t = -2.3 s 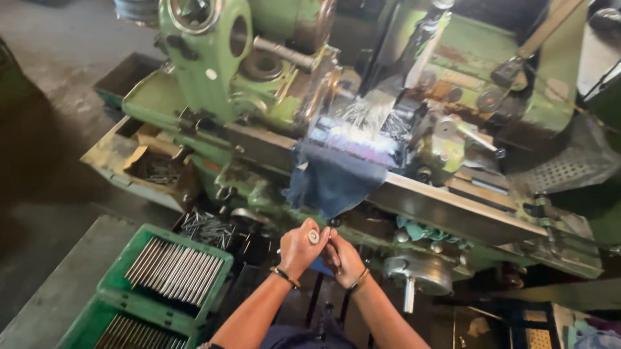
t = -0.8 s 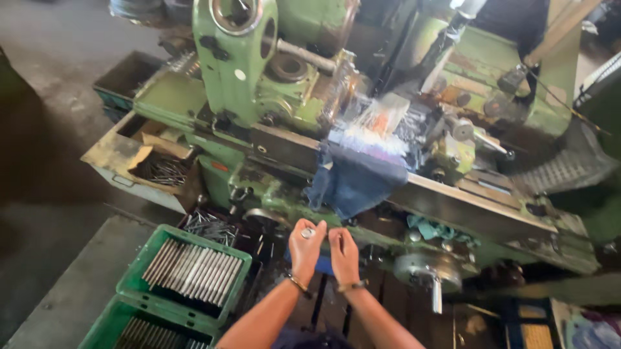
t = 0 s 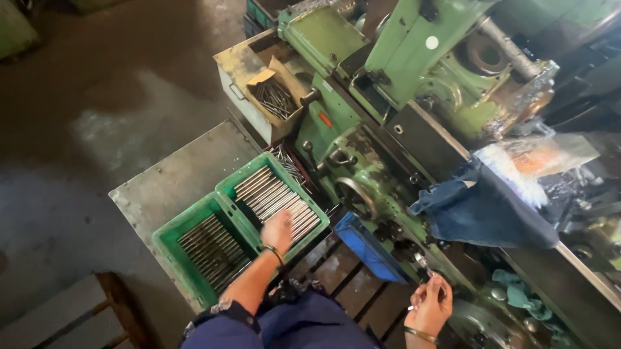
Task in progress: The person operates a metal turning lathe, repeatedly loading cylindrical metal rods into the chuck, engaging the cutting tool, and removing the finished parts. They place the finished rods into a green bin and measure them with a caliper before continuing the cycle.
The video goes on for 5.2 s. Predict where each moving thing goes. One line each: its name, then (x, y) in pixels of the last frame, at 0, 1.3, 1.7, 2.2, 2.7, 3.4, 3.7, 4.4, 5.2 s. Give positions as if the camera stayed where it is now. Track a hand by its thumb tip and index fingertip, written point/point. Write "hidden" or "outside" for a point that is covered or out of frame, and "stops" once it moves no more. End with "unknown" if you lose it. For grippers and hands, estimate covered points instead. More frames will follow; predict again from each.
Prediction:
ring-shaped metal drive dog: (421, 261) (395, 269) (373, 269) (381, 253) (418, 277) (484, 324) hidden hidden (317, 231)
steel rod: hidden (224, 245) (220, 224) (376, 261) (414, 282) (474, 293) (487, 296) (522, 331) (339, 247)
left hand: (288, 221)/(290, 217) (235, 249)/(237, 245) (225, 224)/(221, 219) (369, 240)/(393, 254) (415, 252)/(425, 283) (515, 342)/(493, 317) outside/(507, 339) outside (331, 229)/(338, 230)
right hand: (438, 279)/(434, 275) (413, 280)/(409, 279) (392, 280)/(388, 278) (399, 269)/(394, 265) (428, 298)/(433, 291) (495, 334)/(469, 334) (479, 325)/(454, 346) (477, 341)/outside (475, 346)/(456, 333)

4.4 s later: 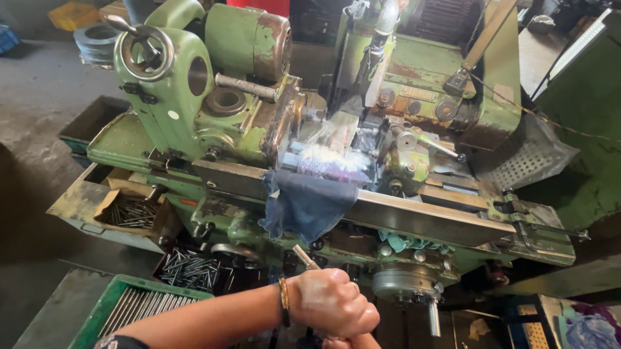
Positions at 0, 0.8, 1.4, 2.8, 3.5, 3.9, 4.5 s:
ring-shaped metal drive dog: hidden (210, 298) (243, 288) (330, 121) hidden hidden (322, 128)
steel rod: (321, 272) (241, 297) (269, 295) (353, 123) hidden hidden (339, 130)
steel rod: hidden hidden (339, 123) hidden (345, 144) (345, 144) hidden
tailstock lever with black knob: (439, 148) (439, 148) (439, 148) (428, 151) (426, 150) stops
left hand: (357, 317)/(349, 310) (223, 287)/(231, 283) (256, 285)/(254, 283) (341, 124)/(343, 130) (342, 138)/(344, 141) (339, 136)/(341, 139) (333, 133)/(332, 138)
right hand: (345, 296)/(351, 323) (378, 295)/(364, 296) (378, 294)/(377, 290) (441, 163)/(444, 163) (442, 160)/(445, 159) (444, 159)/(445, 159) (438, 165)/(442, 170)

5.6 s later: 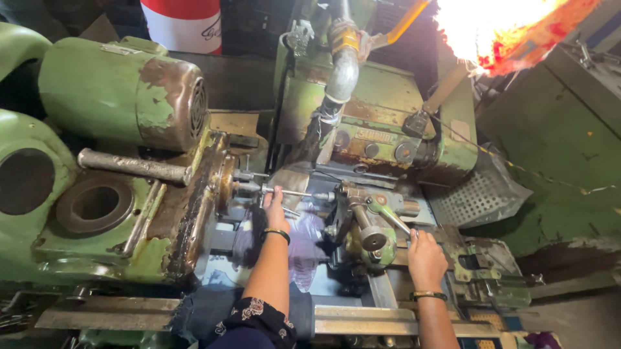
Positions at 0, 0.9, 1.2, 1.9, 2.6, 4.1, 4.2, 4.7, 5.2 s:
steel rod: (286, 210) (287, 211) (304, 207) outside outside outside outside outside hidden
tailstock lever with black knob: (396, 220) (402, 213) (422, 226) stops
left hand: (277, 186)/(280, 186) (276, 188)/(279, 187) (290, 184)/(288, 184) outside/(346, 339) outside outside outside outside outside
right hand: (412, 231)/(417, 240) (426, 227)/(425, 217) (549, 322)/(535, 312) (414, 316)/(421, 324) outside outside outside outside outside

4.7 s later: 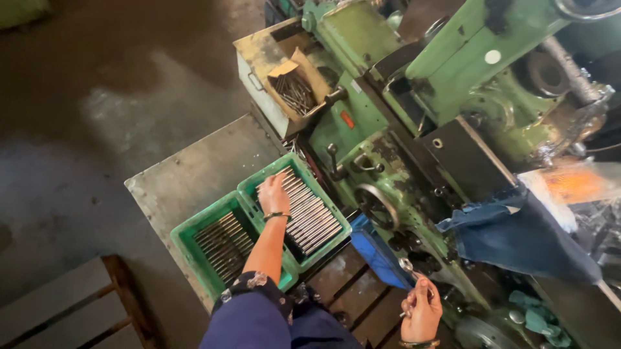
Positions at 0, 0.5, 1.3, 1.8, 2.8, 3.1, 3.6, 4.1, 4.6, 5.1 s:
ring-shaped metal drive dog: (407, 266) (402, 263) (396, 276) (432, 296) outside hidden hidden hidden (368, 250) (375, 254)
steel rod: hidden (246, 249) (332, 273) (425, 300) (510, 346) outside outside outside (381, 278) (383, 284)
left hand: (278, 187)/(282, 175) (253, 255)/(255, 244) (256, 227)/(251, 216) (425, 277)/(442, 290) outside outside outside outside (375, 253)/(381, 257) (386, 276)/(384, 264)
right hand: (424, 283)/(418, 279) (420, 277)/(414, 275) (416, 295)/(408, 289) (450, 318)/(442, 310) outside outside outside outside outside outside/(448, 348)

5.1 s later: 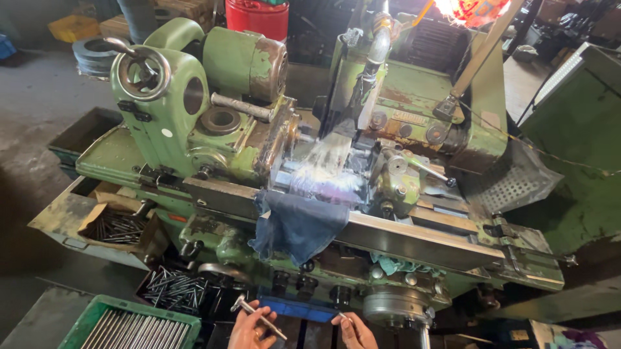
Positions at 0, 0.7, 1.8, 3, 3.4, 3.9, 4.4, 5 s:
ring-shaped metal drive dog: (239, 302) (236, 299) (269, 209) hidden hidden hidden hidden (314, 149)
steel rod: hidden hidden (336, 145) (336, 145) (335, 147) (336, 148) (335, 143) (331, 157)
steel rod: (263, 320) (260, 316) (300, 223) (336, 153) (338, 152) hidden hidden (330, 152)
tailstock lever with black knob: (430, 172) (430, 172) (430, 172) (420, 175) (417, 175) stops
left hand: (257, 311)/(255, 302) (255, 307)/(249, 298) (276, 232)/(268, 219) (333, 159)/(335, 163) (332, 159)/(334, 163) (330, 160)/(332, 163) (329, 153)/(330, 159) (325, 155)/(325, 158)
right hand: (344, 320)/(335, 324) (352, 323)/(346, 323) (447, 212)/(447, 204) (433, 189)/(436, 182) (433, 188)/(435, 182) (431, 187)/(435, 183) (430, 191)/(434, 192) (429, 188)/(433, 192)

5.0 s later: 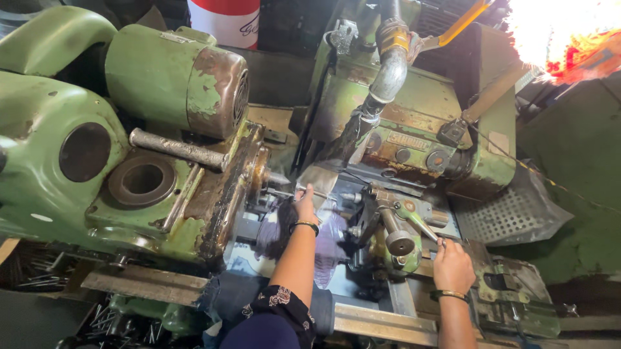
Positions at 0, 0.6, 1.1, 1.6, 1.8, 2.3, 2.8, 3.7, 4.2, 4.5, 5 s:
steel rod: (318, 205) (314, 206) (311, 208) (311, 207) (313, 208) (310, 198) outside outside outside outside outside
tailstock lever with black knob: (422, 226) (423, 225) (423, 224) (426, 225) (428, 218) (457, 238) (457, 238) (457, 238) (457, 238) (457, 238) hidden
left hand: (310, 181)/(309, 182) (307, 182)/(306, 183) (305, 181)/(304, 187) (304, 182)/(305, 185) (303, 179)/(306, 181) (316, 181)/(314, 179) (372, 265)/(353, 234) outside outside outside outside
right hand: (440, 243)/(444, 246) (441, 243)/(445, 245) (440, 242)/(444, 245) (443, 242)/(445, 244) (448, 234)/(449, 226) (470, 343)/(461, 335) (475, 337)/(464, 331) outside outside outside outside

